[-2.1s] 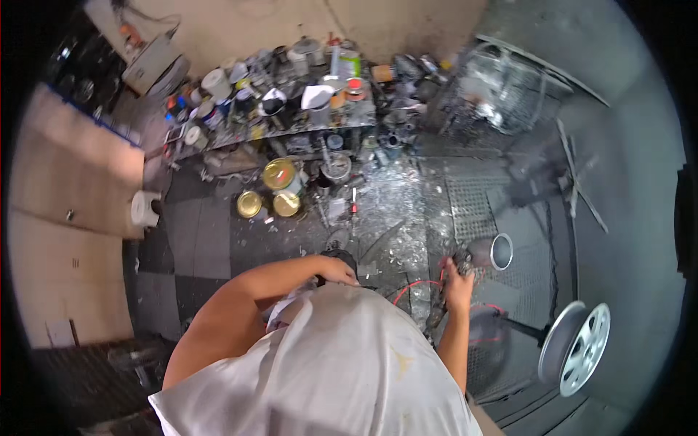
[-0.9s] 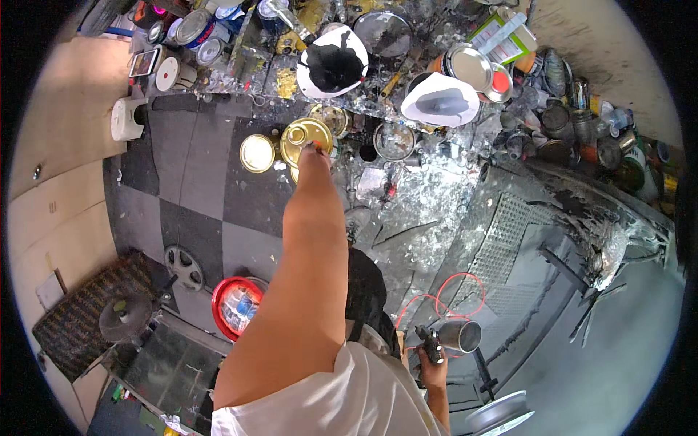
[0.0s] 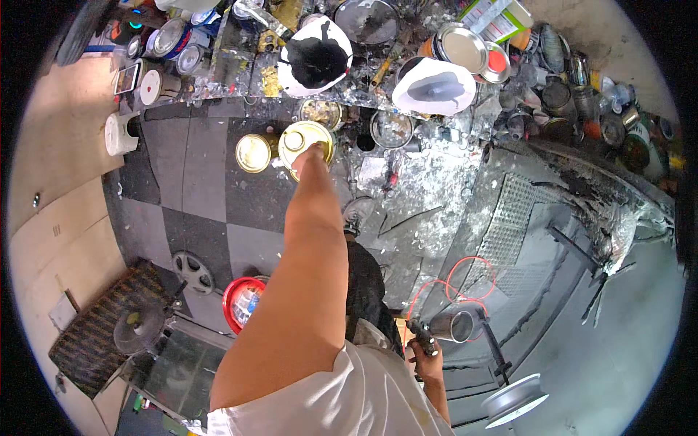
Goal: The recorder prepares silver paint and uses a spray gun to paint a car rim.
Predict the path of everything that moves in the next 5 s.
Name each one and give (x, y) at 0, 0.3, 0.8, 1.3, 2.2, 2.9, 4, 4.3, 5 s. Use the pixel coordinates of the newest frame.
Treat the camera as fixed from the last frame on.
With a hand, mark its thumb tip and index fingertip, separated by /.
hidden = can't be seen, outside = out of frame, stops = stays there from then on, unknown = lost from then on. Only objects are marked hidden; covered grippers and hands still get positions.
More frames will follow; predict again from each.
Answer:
metal spray gun with paint cup: (438, 331) (440, 327) (441, 327) (441, 340) (418, 373) (447, 400) (418, 403) (400, 356) (430, 361)
green and white can with gold top: (306, 146) (305, 144) (313, 143) (336, 177) (424, 353) outside outside (487, 435) (329, 182)
left hand: (314, 142)/(302, 156) (318, 143)/(313, 152) (312, 146)/(310, 145) (336, 170)/(325, 165) (417, 330)/(423, 324) (483, 432)/outside outside (459, 383)/(462, 385) (332, 187)/(326, 159)
right hand: (414, 343)/(417, 338) (415, 341)/(418, 336) (417, 341)/(419, 334) (417, 352)/(420, 345) (402, 386)/(411, 375) (419, 411)/(419, 403) (393, 419)/(392, 403) (380, 379)/(379, 365) (402, 367)/(413, 358)

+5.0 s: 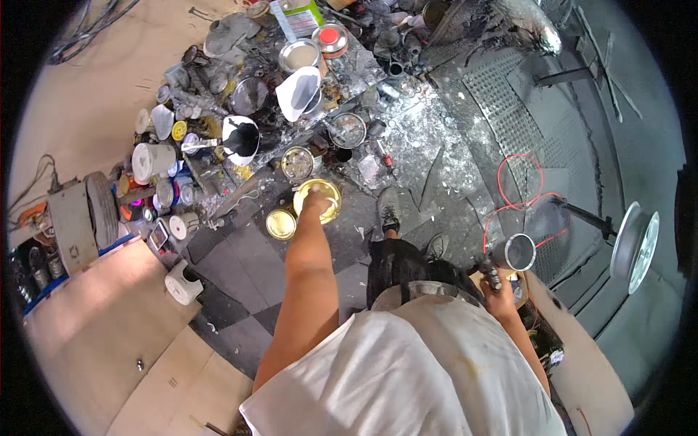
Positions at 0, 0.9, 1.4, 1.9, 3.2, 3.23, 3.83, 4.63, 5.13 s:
metal spray gun with paint cup: (503, 262) (501, 244) (508, 196) (561, 163) (648, 268) (650, 266) (621, 305) (614, 314) (622, 298)
left hand: (333, 204)/(315, 191) (426, 213)/(427, 213) (486, 196)/(482, 199) (543, 168)/(536, 171) (624, 179)/(618, 177) (629, 185)/(623, 183) (623, 233)/(612, 232) (640, 216)/(646, 224) (639, 217)/(645, 224)
right hand: (483, 285)/(487, 270) (477, 264)/(483, 244) (501, 230)/(505, 211) (557, 197)/(557, 189) (650, 251)/(645, 252) (652, 249)/(648, 250) (626, 290)/(621, 295) (621, 297)/(614, 302) (628, 282)/(622, 288)

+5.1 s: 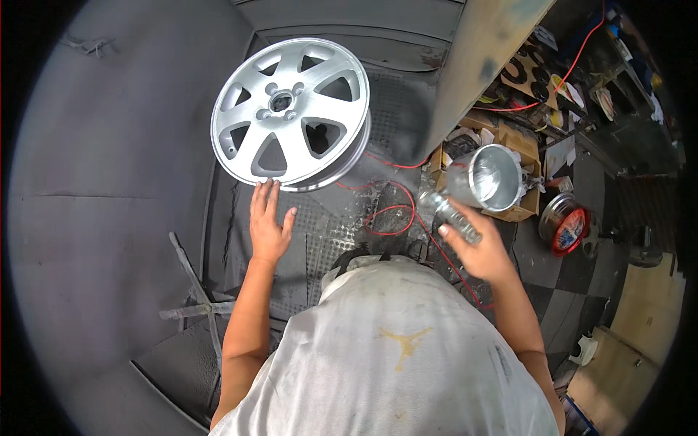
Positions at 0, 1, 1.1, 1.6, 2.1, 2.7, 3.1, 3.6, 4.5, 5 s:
metal spray gun with paint cup: (465, 197) (485, 192) (481, 194) (478, 196) (469, 211) (464, 191) (460, 172) (367, 112) (322, 45) (328, 30)
left hand: (292, 209)/(277, 183) (274, 197)/(269, 178) (282, 196)/(277, 177) (319, 193)/(313, 169) (241, 203)/(262, 199) (426, 269)/(419, 275) (463, 256)/(461, 248) (403, 216)/(407, 188) (316, 205)/(324, 201) (260, 168)/(270, 165)
right hand: (445, 231)/(447, 203) (461, 223)/(462, 197) (459, 226)/(458, 201) (458, 229)/(459, 205) (456, 254)/(449, 223) (452, 240)/(437, 202) (443, 226)/(431, 183) (346, 167)/(350, 133) (304, 104)/(311, 83) (313, 84)/(321, 71)

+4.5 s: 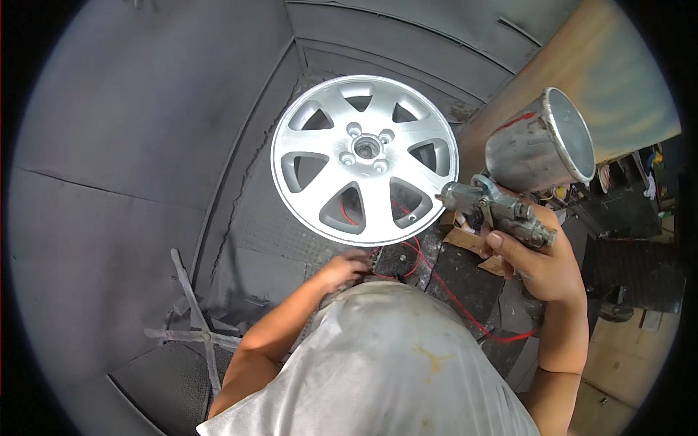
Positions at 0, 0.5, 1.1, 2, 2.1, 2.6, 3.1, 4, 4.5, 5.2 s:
metal spray gun with paint cup: (515, 180) (527, 169) (536, 186) (585, 184) (584, 189) (594, 181) (607, 182) (617, 204) (622, 221) (612, 235)
silver car rim: (364, 159) (365, 159) (372, 155) (403, 149) (410, 147) (432, 144) (450, 140) (449, 140) (439, 150) (411, 157)
left hand: (362, 264)/(367, 258) (300, 209)/(311, 207) (352, 241)/(359, 237) (338, 206)/(348, 205) (354, 211)/(362, 210) (413, 240)/(415, 235) (415, 217)/(418, 213) (393, 211)/(397, 208) (367, 223)/(372, 217) (354, 216)/(358, 214)
right hand: (489, 238)/(479, 201) (501, 221)/(496, 197) (513, 246)/(507, 198) (569, 226)/(564, 187) (571, 233)/(563, 196) (585, 212)/(578, 183) (598, 204)/(591, 182) (610, 224)/(603, 203) (612, 240)/(607, 217) (595, 259)/(593, 229)

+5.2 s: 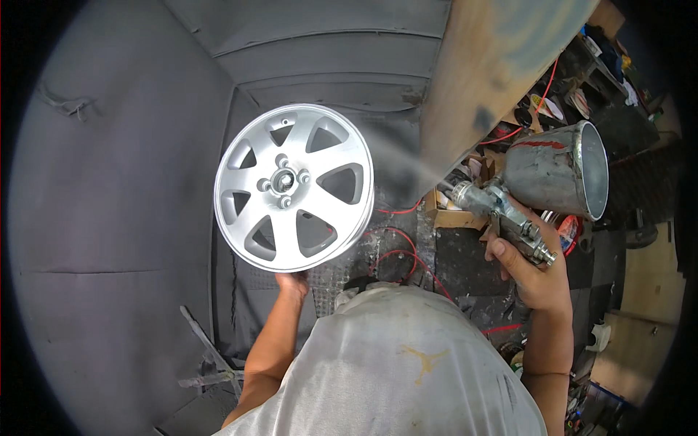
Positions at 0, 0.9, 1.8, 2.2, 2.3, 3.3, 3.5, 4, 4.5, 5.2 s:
metal spray gun with paint cup: (526, 197) (454, 252) (412, 312) (416, 324) (395, 341) (396, 389) (379, 400) (313, 396) (341, 394) (351, 346)
silver car rim: (294, 187) (260, 210) (249, 230) (250, 235) (248, 236) (229, 275) (227, 280) (222, 287) (220, 289) (218, 248)
left hand: (280, 250)/(289, 245) (270, 268)/(285, 263) (277, 282)/(290, 275) (250, 277)/(260, 272) (239, 276)/(247, 269) (238, 301)/(251, 294) (224, 304)/(234, 292) (233, 314)/(238, 304) (251, 313)/(255, 303) (253, 287)/(259, 280)
right hand: (493, 244)/(494, 198) (417, 301)/(428, 253) (374, 356)/(383, 312) (379, 360)/(394, 320) (362, 380)/(372, 339) (357, 406)/(380, 364) (347, 415)/(367, 375) (309, 424)/(305, 395) (331, 420)/(330, 390) (342, 390)/(341, 349)

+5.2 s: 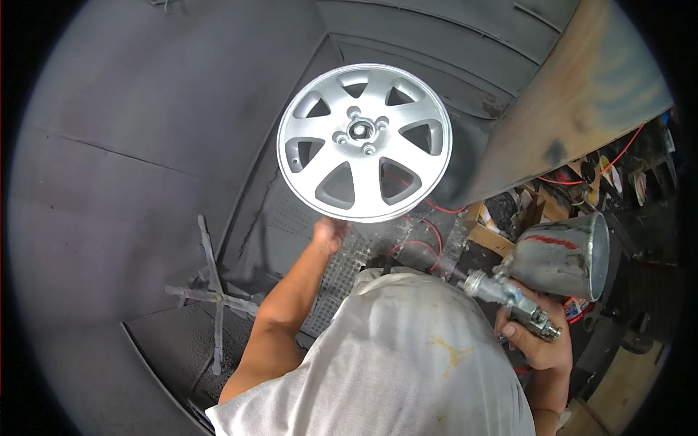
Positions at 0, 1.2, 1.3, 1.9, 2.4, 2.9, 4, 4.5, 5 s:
metal spray gun with paint cup: (531, 277) (574, 258) (587, 255) (576, 260) (584, 246) (601, 209) (528, 102) (580, 115) (557, 123)
silver car rim: (364, 142) (420, 132) (415, 131) (428, 127) (420, 127) (412, 123) (395, 111) (395, 117) (408, 116)
left hand: (334, 212)/(342, 208) (404, 228)/(408, 221) (382, 219)/(385, 212) (428, 224)/(432, 217) (404, 223)/(406, 215) (417, 258)/(423, 251) (381, 197)/(389, 196) (350, 198)/(359, 192) (407, 219)/(413, 215)
right hand: (505, 327)/(507, 284) (554, 301)/(550, 264) (562, 293)/(560, 256) (557, 309)/(550, 271) (569, 287)/(565, 250) (584, 247)/(577, 206) (523, 155)/(509, 122) (557, 149)/(556, 122) (539, 178)/(528, 142)

